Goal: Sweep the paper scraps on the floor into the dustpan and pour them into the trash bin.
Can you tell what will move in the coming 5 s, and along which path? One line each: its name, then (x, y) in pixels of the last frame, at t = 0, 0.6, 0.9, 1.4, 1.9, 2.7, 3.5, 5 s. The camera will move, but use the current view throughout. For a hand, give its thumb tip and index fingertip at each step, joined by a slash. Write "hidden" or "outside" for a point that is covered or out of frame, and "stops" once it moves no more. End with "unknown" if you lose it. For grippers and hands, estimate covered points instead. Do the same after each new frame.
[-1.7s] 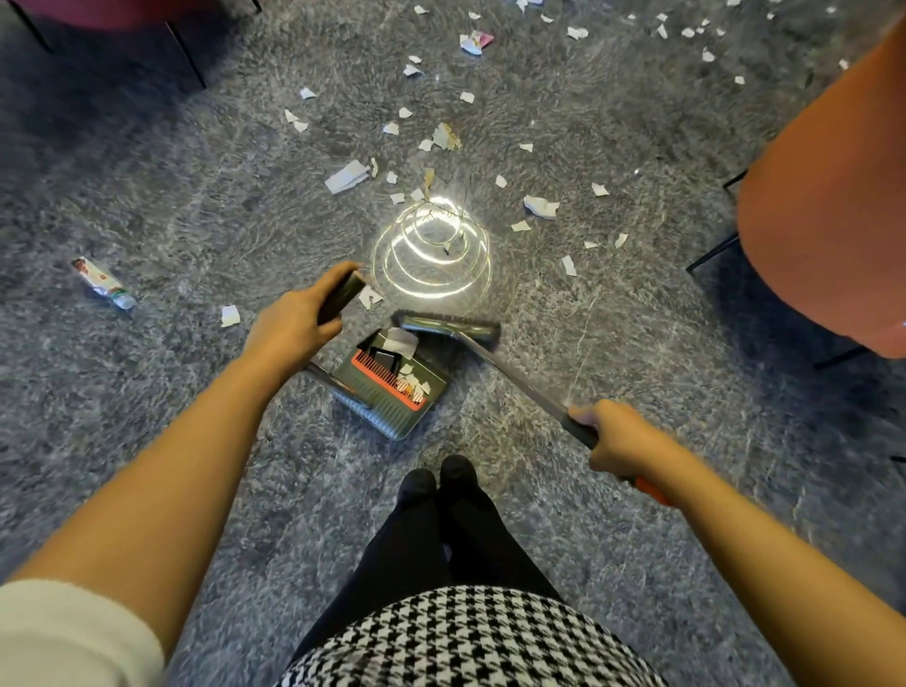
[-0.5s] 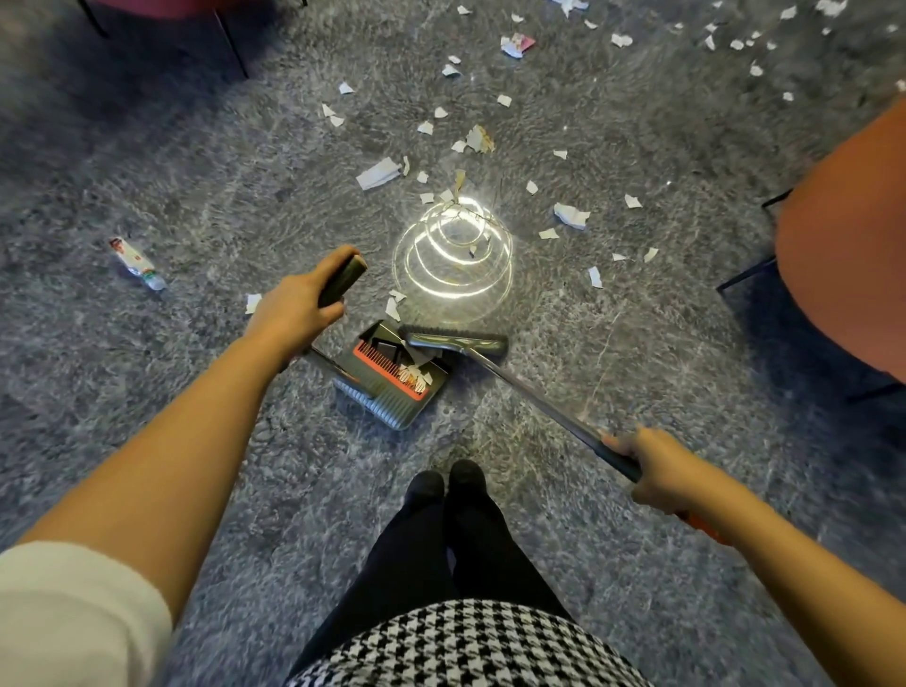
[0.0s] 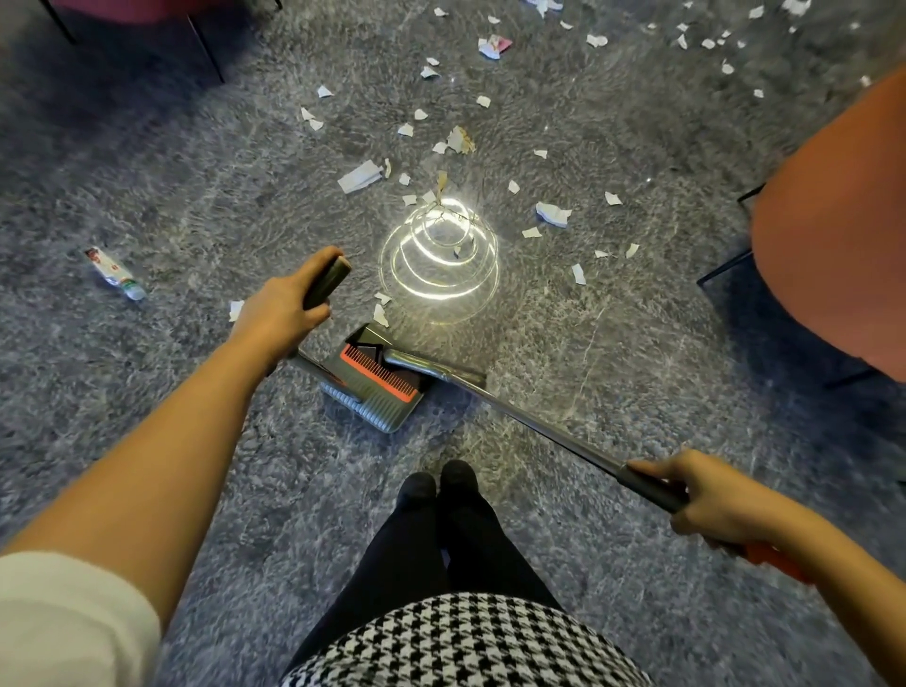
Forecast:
broom with orange-tipped handle: (545, 429) (530, 420) (544, 418) (636, 348) (773, 277) (774, 213) (754, 263) (776, 253)
long-handled dustpan with orange comb: (374, 380) (377, 382) (379, 376) (493, 312) (641, 228) (673, 174) (665, 177) (666, 189)
bunch of paper scraps: (401, 380) (404, 384) (408, 379) (517, 321) (660, 241) (687, 189) stops
left hand: (324, 304)/(333, 242) (332, 310)/(340, 248) (329, 319)/(341, 258) (446, 247)/(472, 182) (610, 160)/(646, 109) (668, 113)/(703, 74) (676, 106)/(708, 71) (673, 115)/(708, 76)
right hand: (679, 519)/(619, 463) (625, 506)/(588, 448) (653, 514)/(613, 450) (697, 446)/(684, 390) (816, 351)/(808, 317) (794, 266)/(781, 259) (824, 333)/(784, 306) (815, 315)/(790, 290)

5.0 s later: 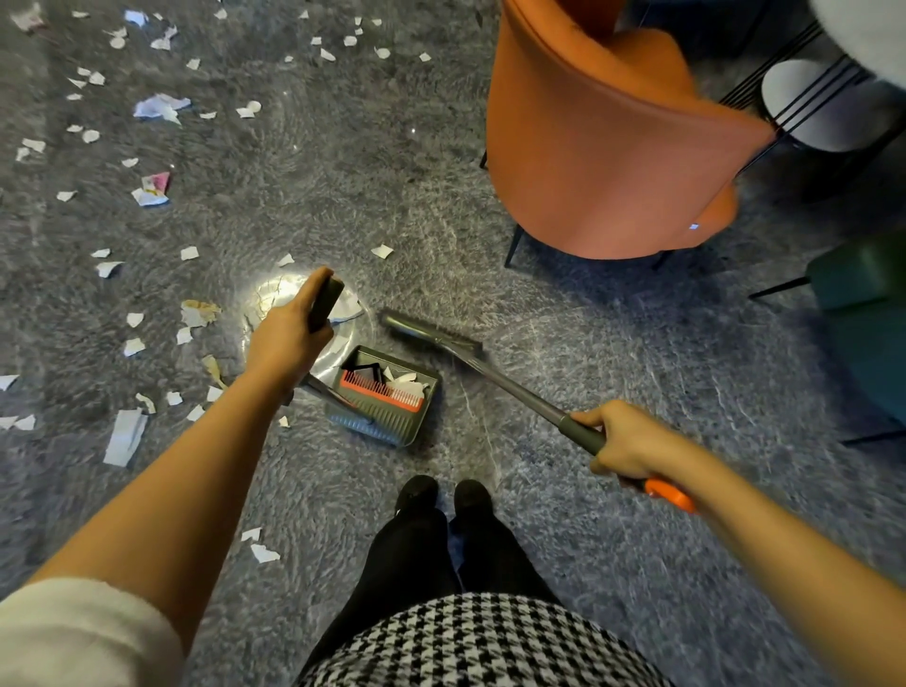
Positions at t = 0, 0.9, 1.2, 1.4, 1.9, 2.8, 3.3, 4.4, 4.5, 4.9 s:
broom with orange-tipped handle: (524, 397) (524, 396) (550, 392) (599, 422) (834, 634) outside outside outside outside outside
long-handled dustpan with orange comb: (382, 397) (393, 389) (431, 370) (478, 374) (704, 492) outside outside outside outside outside
bunch of paper scraps: (403, 385) (417, 386) (459, 370) (503, 379) (710, 504) outside outside outside outside outside
left hand: (325, 324)/(323, 265) (335, 334)/(345, 277) (383, 317)/(401, 256) (450, 313)/(481, 258) (708, 423)/(789, 386) outside outside outside outside outside
right hand: (598, 465)/(562, 425) (596, 484)/(576, 422) (614, 488)/(599, 433) (640, 533)/(635, 473) outside outside outside outside outside outside

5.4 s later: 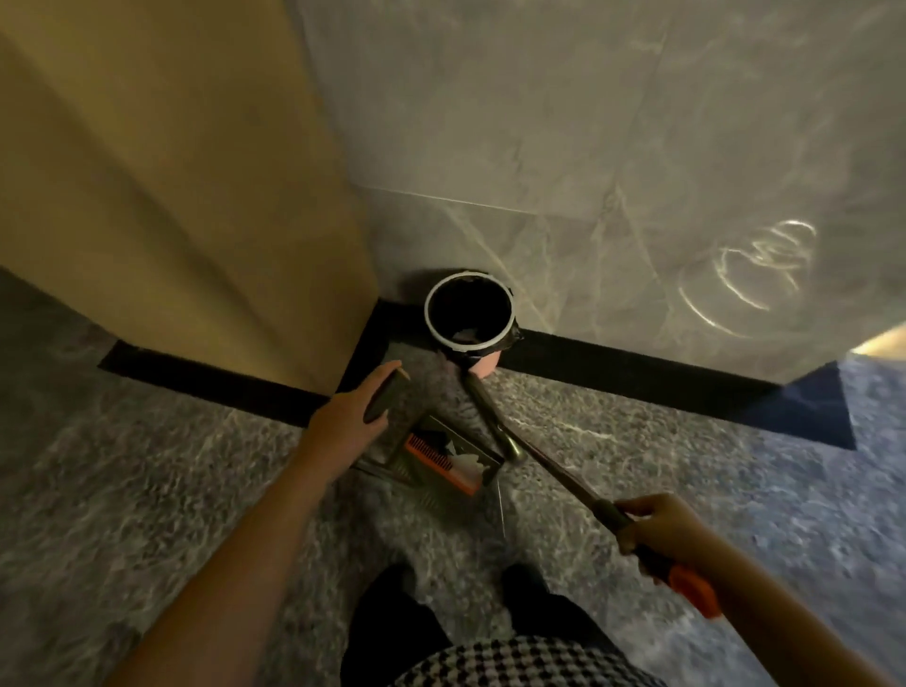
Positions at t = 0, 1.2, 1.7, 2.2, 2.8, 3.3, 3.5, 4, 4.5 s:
broom with orange-tipped handle: (559, 475) (466, 488) (472, 483) (467, 466) (480, 470) (480, 463) (484, 455) (481, 409) (498, 431)
long-handled dustpan with orange comb: (444, 465) (345, 449) (274, 395) (246, 304) (333, 319) (318, 294) (322, 303) (337, 306) (358, 322)
bunch of paper scraps: (466, 465) (367, 451) (301, 394) (277, 308) (359, 320) (342, 306) (340, 329) (350, 329) (371, 342)
left hand: (387, 410)/(396, 357) (310, 348)/(295, 366) (210, 261)/(192, 284) (149, 155)/(115, 173) (203, 137)/(176, 151) (294, 206)/(269, 192) (308, 231)/(283, 209) (365, 240)/(357, 207) (390, 286)/(391, 255)
right hand: (624, 545)/(606, 505) (477, 577)/(492, 539) (492, 560)/(493, 536) (483, 530)/(493, 518) (492, 534)/(506, 514) (492, 547)/(506, 509) (489, 554)/(517, 502) (494, 521)/(527, 450) (507, 550)/(543, 472)

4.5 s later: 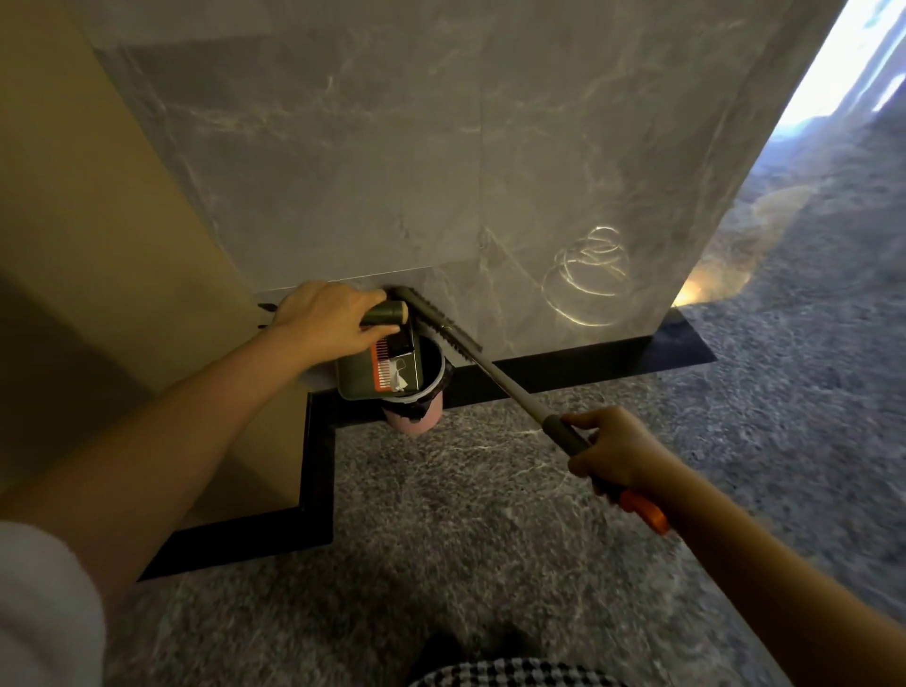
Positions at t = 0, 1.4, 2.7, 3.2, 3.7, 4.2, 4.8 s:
broom with orange-tipped handle: (517, 394) (521, 412) (525, 418) (537, 418) (529, 413) (522, 409) (515, 409)
long-handled dustpan with orange comb: (377, 363) (381, 355) (381, 348) (395, 341) stops
bunch of paper scraps: (392, 374) (397, 375) (400, 369) (417, 366) (410, 369) hidden hidden
left hand: (396, 323)/(382, 304) (389, 318)/(405, 309) (389, 303)/(402, 296) (395, 297)/(413, 289) (379, 283)/(395, 270) (371, 272)/(387, 256) (415, 289)/(385, 263)
right hand: (567, 466)/(559, 409) (566, 496)/(561, 436) (575, 507)/(567, 446) (587, 510)/(578, 451) (578, 501)/(570, 442) (570, 498)/(565, 439) (563, 498)/(558, 439)

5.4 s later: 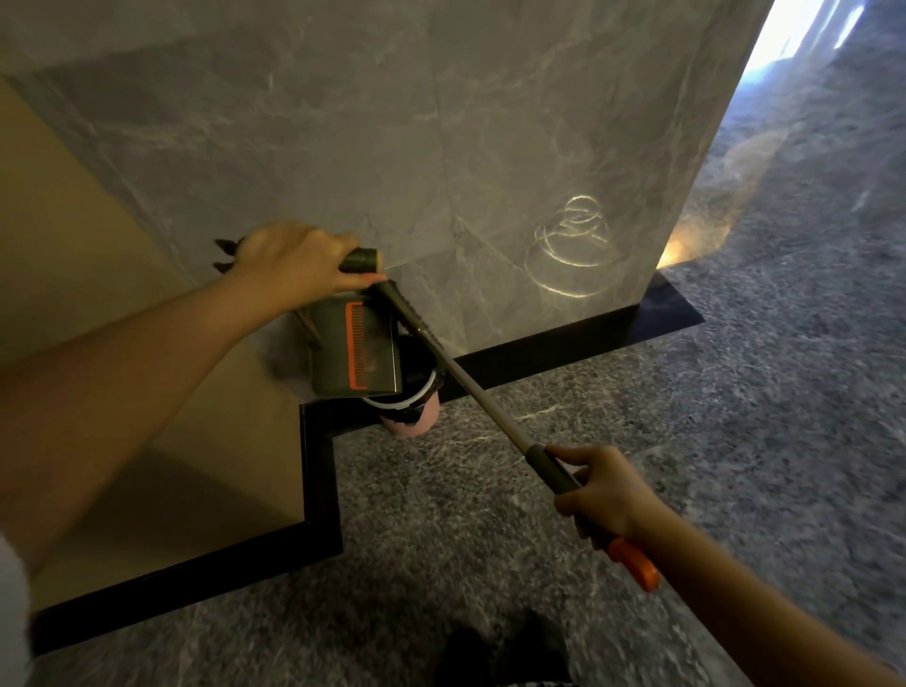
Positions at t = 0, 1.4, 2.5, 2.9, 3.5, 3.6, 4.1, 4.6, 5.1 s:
broom with orange-tipped handle: (493, 409) (698, 547) outside outside hidden hidden hidden hidden hidden
long-handled dustpan with orange comb: (354, 346) (586, 486) outside outside outside outside hidden hidden outside
left hand: (377, 283)/(339, 259) (585, 304)/(543, 337) outside outside outside outside unknown
right hand: (553, 502)/(543, 436) (727, 664)/(726, 601) outside outside outside unknown

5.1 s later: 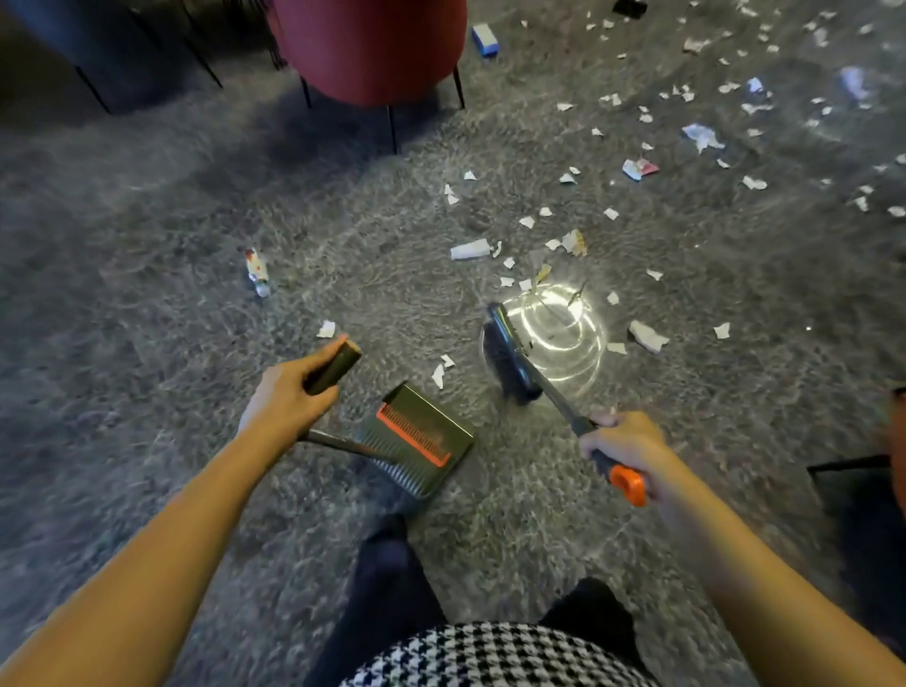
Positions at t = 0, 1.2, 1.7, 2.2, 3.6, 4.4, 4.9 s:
broom with orange-tipped handle: (556, 398) (434, 365) (399, 379) (341, 427) (320, 422) (290, 294) (283, 244)
long-handled dustpan with orange comb: (413, 439) (314, 353) (293, 348) (283, 353) (259, 343) (168, 317) (154, 249)
torn white paper scrap: (439, 375) (439, 375) (439, 375) hidden hidden (171, 314) (158, 247)
left hand: (330, 388)/(334, 330) (285, 304)/(298, 256) (283, 297)/(306, 259) (283, 294)/(304, 258) (251, 269)/(273, 234) (108, 257)/(110, 216) (111, 220)/(107, 172)
right hand: (588, 458)/(593, 434) (429, 426)/(451, 400) (386, 440)/(394, 427) (332, 514)/(348, 483) (326, 521)/(348, 473) (300, 346)/(302, 333) (295, 285)/(298, 286)

